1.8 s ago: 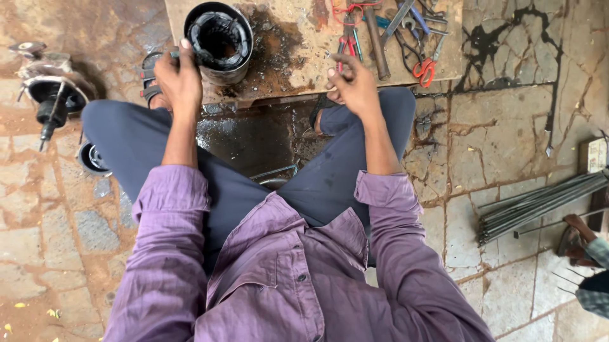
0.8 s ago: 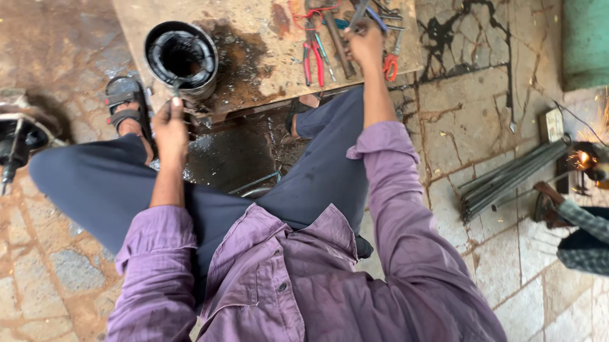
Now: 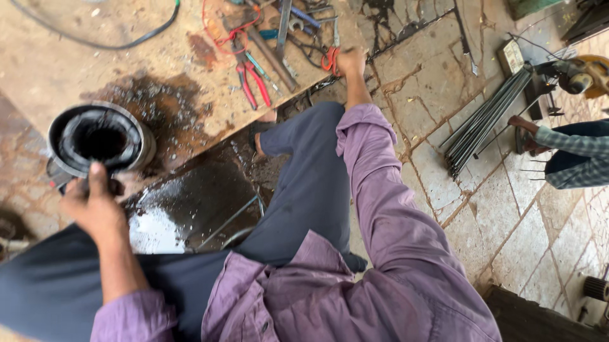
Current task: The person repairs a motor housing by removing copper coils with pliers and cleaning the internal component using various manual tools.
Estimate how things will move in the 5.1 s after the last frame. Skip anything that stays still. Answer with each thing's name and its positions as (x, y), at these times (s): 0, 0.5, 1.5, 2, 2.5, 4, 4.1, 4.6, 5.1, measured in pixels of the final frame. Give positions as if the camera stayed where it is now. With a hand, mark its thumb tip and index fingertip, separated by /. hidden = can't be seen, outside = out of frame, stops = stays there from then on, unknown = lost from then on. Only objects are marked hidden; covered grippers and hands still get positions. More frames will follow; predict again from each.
orange-handled scissors: (334, 52) (337, 53) (321, 15) (170, 153) (174, 156) (181, 148) (183, 148) (177, 153) (174, 159)
left hand: (97, 167)/(111, 186) (83, 169)/(95, 198) (95, 172)/(111, 184) (112, 169)/(132, 172) (122, 172)/(141, 173) (123, 175)/(145, 176) (123, 174)/(146, 176) (120, 172)/(141, 174) (120, 173)/(141, 175)
right hand: (340, 53)/(344, 56) (332, 65)/(345, 63) (315, 22)/(309, 12) (205, 136)/(193, 151) (201, 143)/(220, 152) (205, 154)/(216, 145) (207, 154)/(216, 145) (201, 143)/(209, 152) (196, 147)/(205, 158)

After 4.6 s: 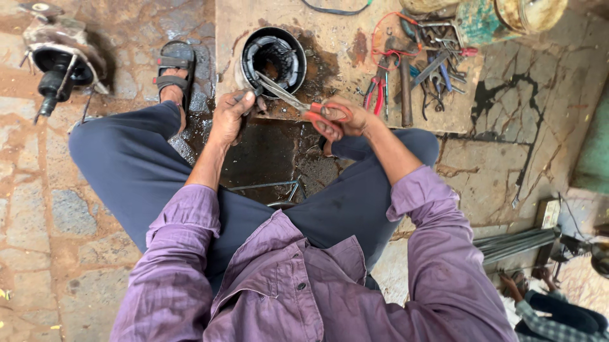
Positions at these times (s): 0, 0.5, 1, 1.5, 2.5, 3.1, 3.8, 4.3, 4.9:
orange-handled scissors: (304, 108) (306, 111) (310, 108) (311, 108) (310, 110) (423, 74) (441, 71) (426, 91) (426, 91)
left hand: (253, 93)/(261, 105) (253, 94)/(261, 105) (255, 96)/(263, 108) (255, 95)/(264, 107) (253, 95)/(262, 106) (260, 85)/(259, 102) (242, 81)/(238, 89) (239, 75)/(236, 81) (243, 76)/(245, 87)
right hand: (324, 113)/(315, 123) (324, 113)/(314, 126) (316, 121)/(325, 127) (314, 123)/(322, 125) (312, 122)/(317, 126) (407, 91)/(414, 86) (426, 89)/(429, 87) (449, 69)/(452, 70) (454, 63)/(464, 61)

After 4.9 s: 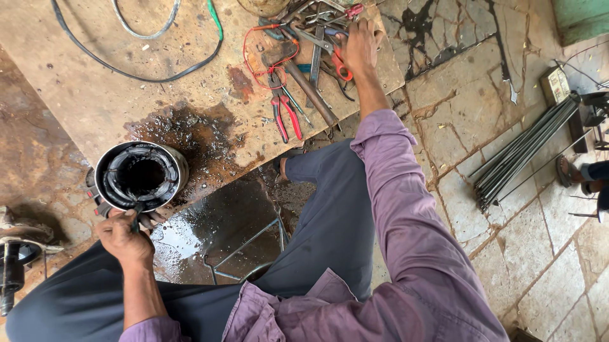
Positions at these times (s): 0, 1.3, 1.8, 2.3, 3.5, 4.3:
blue-handled pliers: (333, 32) (329, 35) (319, 32) (363, 2) (204, 179) (203, 181)
flat steel file: (317, 56) (313, 45) (306, 49) (275, 43) stops
left hand: (128, 215)/(138, 221) (129, 214)/(139, 219) (133, 213)/(144, 224) (128, 215)/(140, 226) (150, 201)/(166, 209) (158, 200)/(171, 206)
right hand: (342, 37)/(350, 29) (340, 32)/(345, 37) (332, 37)/(338, 36) (384, 7)/(385, 1) (240, 204)/(232, 199) (234, 195)/(214, 188)

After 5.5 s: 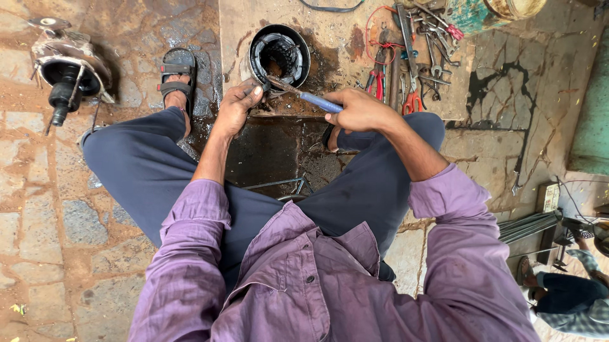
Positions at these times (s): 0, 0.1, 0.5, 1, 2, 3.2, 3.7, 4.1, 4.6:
blue-handled pliers: (304, 96) (304, 95) (304, 93) (299, 90) (299, 101) (287, 88) (291, 94) (293, 102) (301, 108)
right hand: (327, 117)/(326, 111) (326, 116)/(326, 112) (327, 115)/(319, 101) (327, 110)/(317, 96) (321, 131)/(305, 119) (312, 107)/(316, 106) (297, 113)/(329, 127) (294, 116)/(308, 128) (320, 140)/(301, 125)

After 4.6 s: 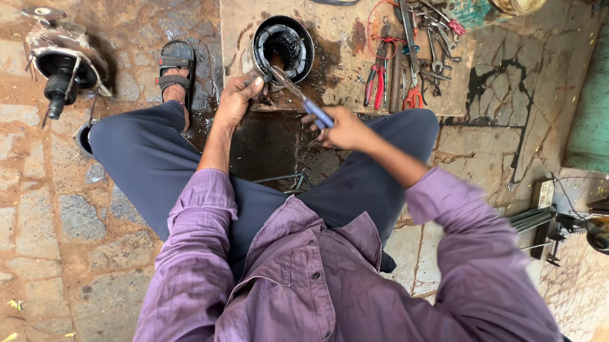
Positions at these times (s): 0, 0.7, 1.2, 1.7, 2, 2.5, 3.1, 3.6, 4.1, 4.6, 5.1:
blue-handled pliers: (305, 102) (301, 77) (300, 60) (301, 90) (300, 97) (293, 87) (291, 75) (293, 89) (302, 102) (296, 92) (300, 95)
left hand: (263, 80)/(264, 94) (260, 73)/(263, 88) (262, 73)/(264, 90) (260, 75)/(262, 90) (261, 75)/(264, 88) (253, 70)/(261, 80) (256, 71)/(260, 82) (257, 71)/(262, 82) (265, 85)/(269, 90) (261, 75)/(266, 88) (259, 74)/(264, 89)
right hand: (324, 134)/(305, 119) (333, 95)/(309, 96) (312, 69)/(316, 79) (307, 111)/(329, 121) (302, 117)/(321, 132) (299, 110)/(316, 119) (297, 94)/(313, 107) (293, 103)/(322, 123) (308, 114)/(328, 131) (300, 107)/(323, 128) (303, 110)/(319, 128)

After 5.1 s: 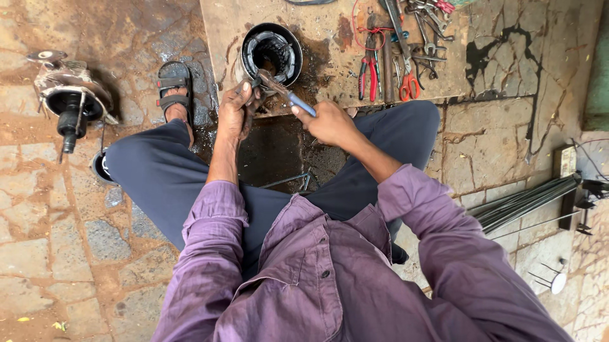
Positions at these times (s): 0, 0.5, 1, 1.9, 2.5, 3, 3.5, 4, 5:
blue-handled pliers: (290, 97) (287, 99) (282, 101) (290, 98) (287, 105) (290, 94) (335, 89) (294, 91) (304, 95)
left hand: (247, 82)/(254, 95) (240, 80)/(251, 91) (240, 79)/(251, 91) (246, 87)/(255, 93) (293, 104)/(293, 103) (299, 102)/(293, 102) (262, 67)/(244, 62) (255, 78)/(246, 91) (262, 84)/(255, 102)
right hand: (294, 111)/(313, 127) (292, 121)/(297, 136) (296, 129)/(306, 119) (318, 121)/(316, 116) (315, 127)/(308, 123) (302, 133)/(296, 115) (330, 115)/(347, 94) (303, 128)/(296, 109) (330, 119)/(306, 105)

